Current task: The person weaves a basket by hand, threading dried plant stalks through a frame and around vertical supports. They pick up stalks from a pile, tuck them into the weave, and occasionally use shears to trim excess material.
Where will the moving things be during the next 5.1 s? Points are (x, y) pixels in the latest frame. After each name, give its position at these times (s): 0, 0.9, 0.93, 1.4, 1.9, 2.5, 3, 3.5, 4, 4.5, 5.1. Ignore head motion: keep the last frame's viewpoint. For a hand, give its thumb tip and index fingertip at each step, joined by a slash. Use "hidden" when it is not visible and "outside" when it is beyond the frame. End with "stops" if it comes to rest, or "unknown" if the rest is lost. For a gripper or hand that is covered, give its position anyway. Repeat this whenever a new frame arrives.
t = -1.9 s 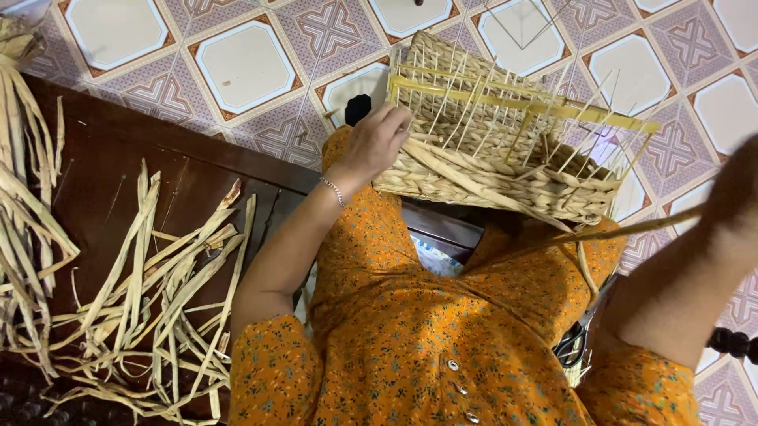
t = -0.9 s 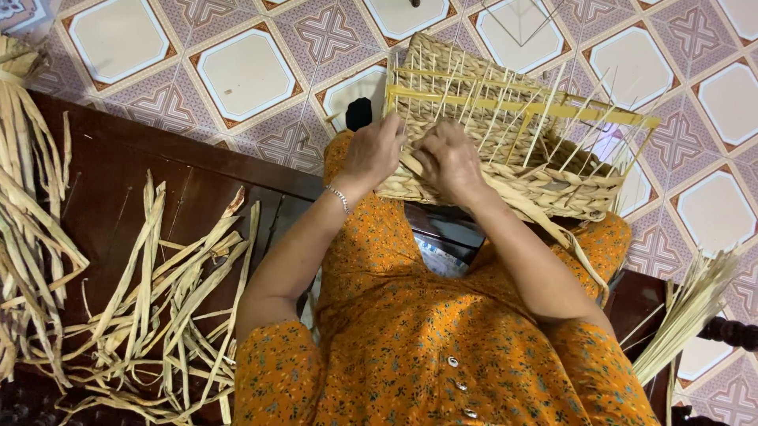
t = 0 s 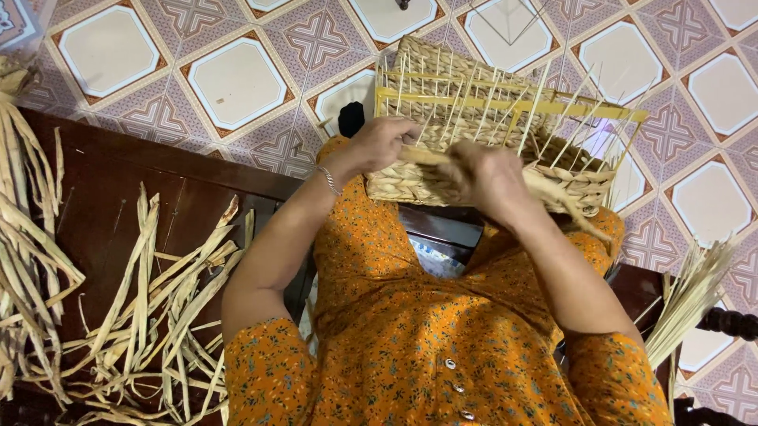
long dried plant stalk: (503, 183) (504, 189) (504, 191) (506, 219) (512, 208) hidden hidden hidden hidden hidden hidden
left hand: (398, 142)/(415, 141) (415, 154)/(413, 148) (414, 150)/(415, 143) (405, 150)/(403, 150) (412, 129)/(416, 130) (421, 154)/(434, 147) (429, 168)/(426, 158) (427, 146)/(429, 131) (427, 147)/(424, 145) (431, 168)/(430, 161) (428, 154)/(425, 150)
right hand: (450, 156)/(458, 160) (450, 136)/(456, 151) (450, 139)/(457, 151) (425, 151)/(448, 154) (431, 187)/(450, 174) (470, 145)/(469, 142) (462, 130)/(460, 123) (471, 134)/(481, 144) (448, 166)/(456, 157) (450, 139)/(458, 140) (448, 149)/(464, 153)

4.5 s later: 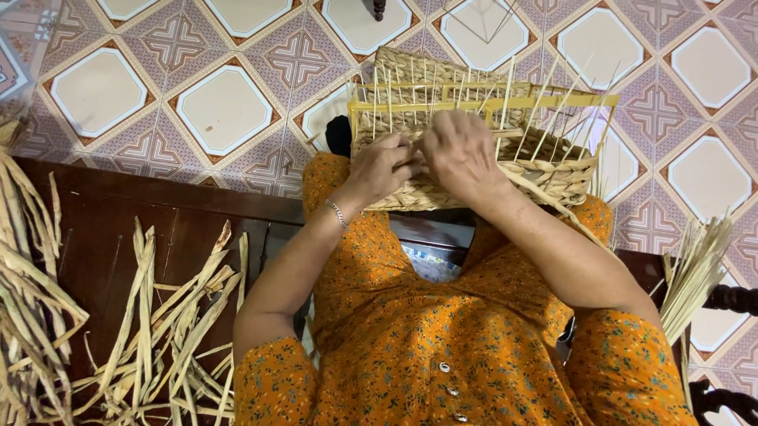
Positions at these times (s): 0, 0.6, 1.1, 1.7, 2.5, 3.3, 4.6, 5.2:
left hand: (416, 171)/(414, 165) (410, 157)/(406, 154) (412, 136)/(407, 138) (408, 142)/(407, 134) (415, 167)/(422, 159) (429, 159)/(423, 156) (433, 168)/(439, 161) (443, 157)/(442, 147)
right hand: (427, 141)/(435, 141) (428, 151)/(445, 153) (432, 155)/(446, 154) (442, 162)/(451, 164) (449, 145)/(450, 142) (446, 152)/(462, 148) (467, 149)/(480, 144) (482, 150)/(486, 159)

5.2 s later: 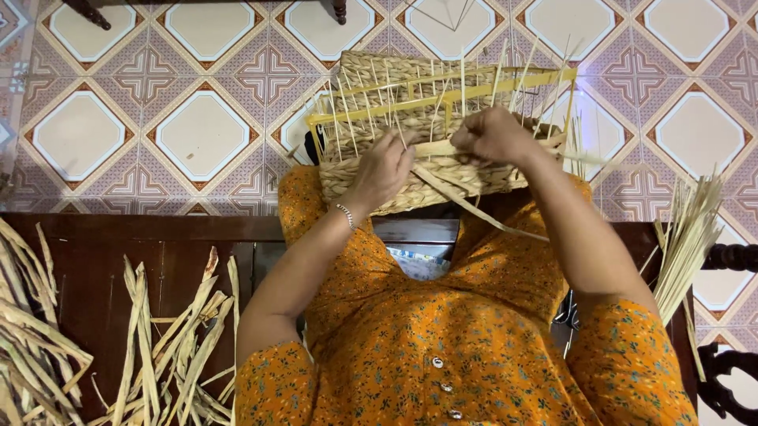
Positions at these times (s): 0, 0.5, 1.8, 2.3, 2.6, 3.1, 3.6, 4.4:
left hand: (415, 153)/(413, 144) (409, 148)/(403, 148) (434, 183)/(423, 171) (425, 166)/(421, 163) (423, 159)/(421, 152) (418, 145)/(429, 133) (431, 152)/(432, 146) (422, 147)/(422, 142)
right hand: (451, 141)/(458, 150) (432, 156)/(444, 149) (452, 133)/(453, 136) (434, 161)/(451, 150) (432, 156)/(456, 152) (465, 182)/(474, 161) (449, 141)/(461, 141) (440, 152)/(444, 152)

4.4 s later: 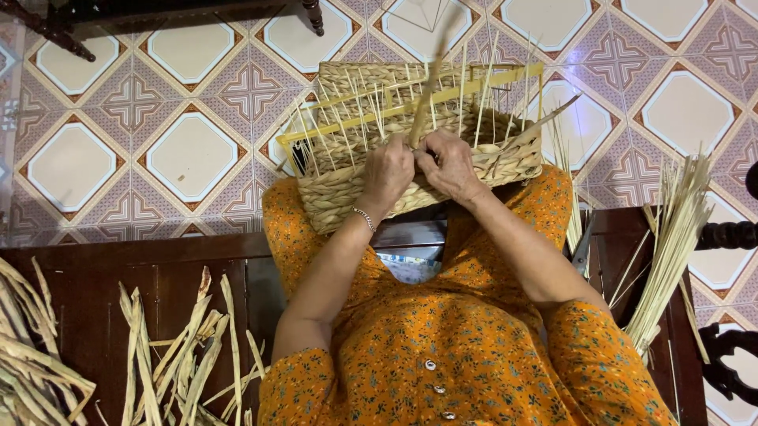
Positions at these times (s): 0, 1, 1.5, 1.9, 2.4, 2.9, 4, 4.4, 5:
partly woven basket with yellow frame: (415, 144) (408, 146) (408, 142) (404, 145) (397, 156) (397, 156) (394, 153) (396, 148) (399, 153)
left hand: (404, 148)/(404, 144) (407, 150)/(404, 159) (334, 156)/(327, 149) (285, 153)/(293, 161) (273, 155)/(280, 153) (275, 155)/(279, 148) (277, 151)/(271, 143) (400, 151)/(403, 149) (415, 170)/(421, 167)
right hand: (421, 151)/(425, 151) (416, 136)/(406, 125) (431, 128)/(423, 116) (449, 110)/(444, 100) (432, 155)/(430, 167) (440, 174)/(433, 180) (520, 180)/(504, 184) (460, 200)/(473, 183) (452, 166)/(460, 167)

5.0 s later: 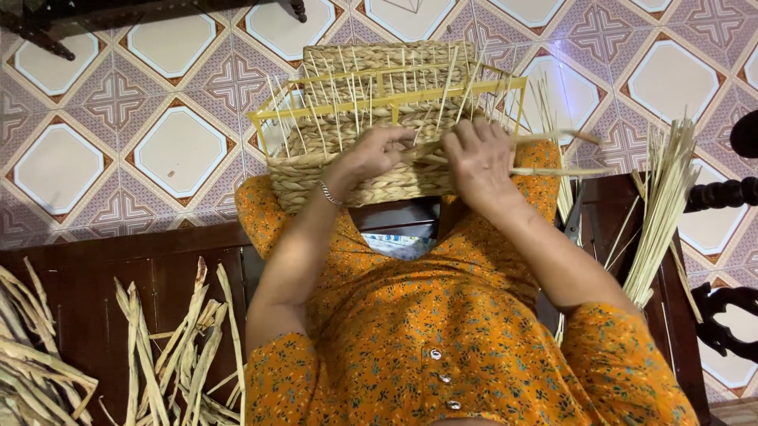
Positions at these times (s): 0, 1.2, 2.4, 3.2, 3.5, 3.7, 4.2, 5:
left hand: (406, 152)/(413, 149) (412, 138)/(410, 110) (425, 155)/(422, 154) (426, 143)/(439, 138) (429, 160)/(443, 144) (426, 155)/(431, 158) (443, 149)/(443, 139) (432, 142)/(426, 112)
right hand: (443, 146)/(452, 146) (437, 175)/(448, 152) (444, 153)/(467, 147) (465, 168)/(475, 159) (477, 146)/(472, 137) (470, 141)/(472, 134) (464, 150)/(476, 146) (479, 148)/(503, 149)

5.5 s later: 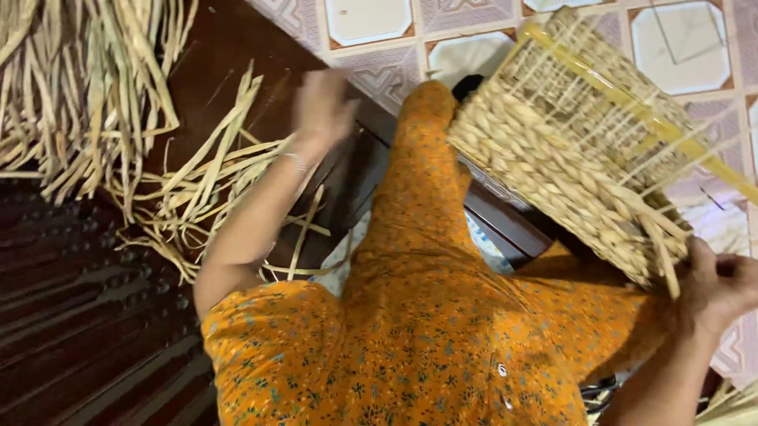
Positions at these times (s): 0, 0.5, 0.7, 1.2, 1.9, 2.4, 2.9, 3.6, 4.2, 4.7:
partly woven basket with yellow frame: (598, 160) (613, 153) (617, 149) (612, 155) (606, 146) (600, 138) (614, 149) (619, 174) (603, 164) (615, 168)
small bunch of dried stalks: (213, 189) (250, 176) (262, 183) (262, 171) (295, 158) stops
long dried plant stalk: hidden hidden hidden hidden hidden (312, 189) (330, 194) (655, 257) outside outside
left hand: (355, 107)/(347, 75) (298, 182)/(255, 133) (324, 224)/(301, 152) (289, 166)/(274, 146) (343, 147)/(342, 141) (345, 157)/(349, 149) (393, 152)/(391, 144) (649, 249)/(648, 243) (635, 222)/(634, 220) (637, 231)/(635, 229)
right hand: (695, 256)/(703, 269) (716, 255)/(694, 260) (723, 259)/(697, 254) (713, 263)/(712, 267) (712, 249)/(716, 257) (708, 238)/(715, 248) (714, 244)/(727, 260) (712, 271)/(701, 259) outside (657, 231)/(680, 241)

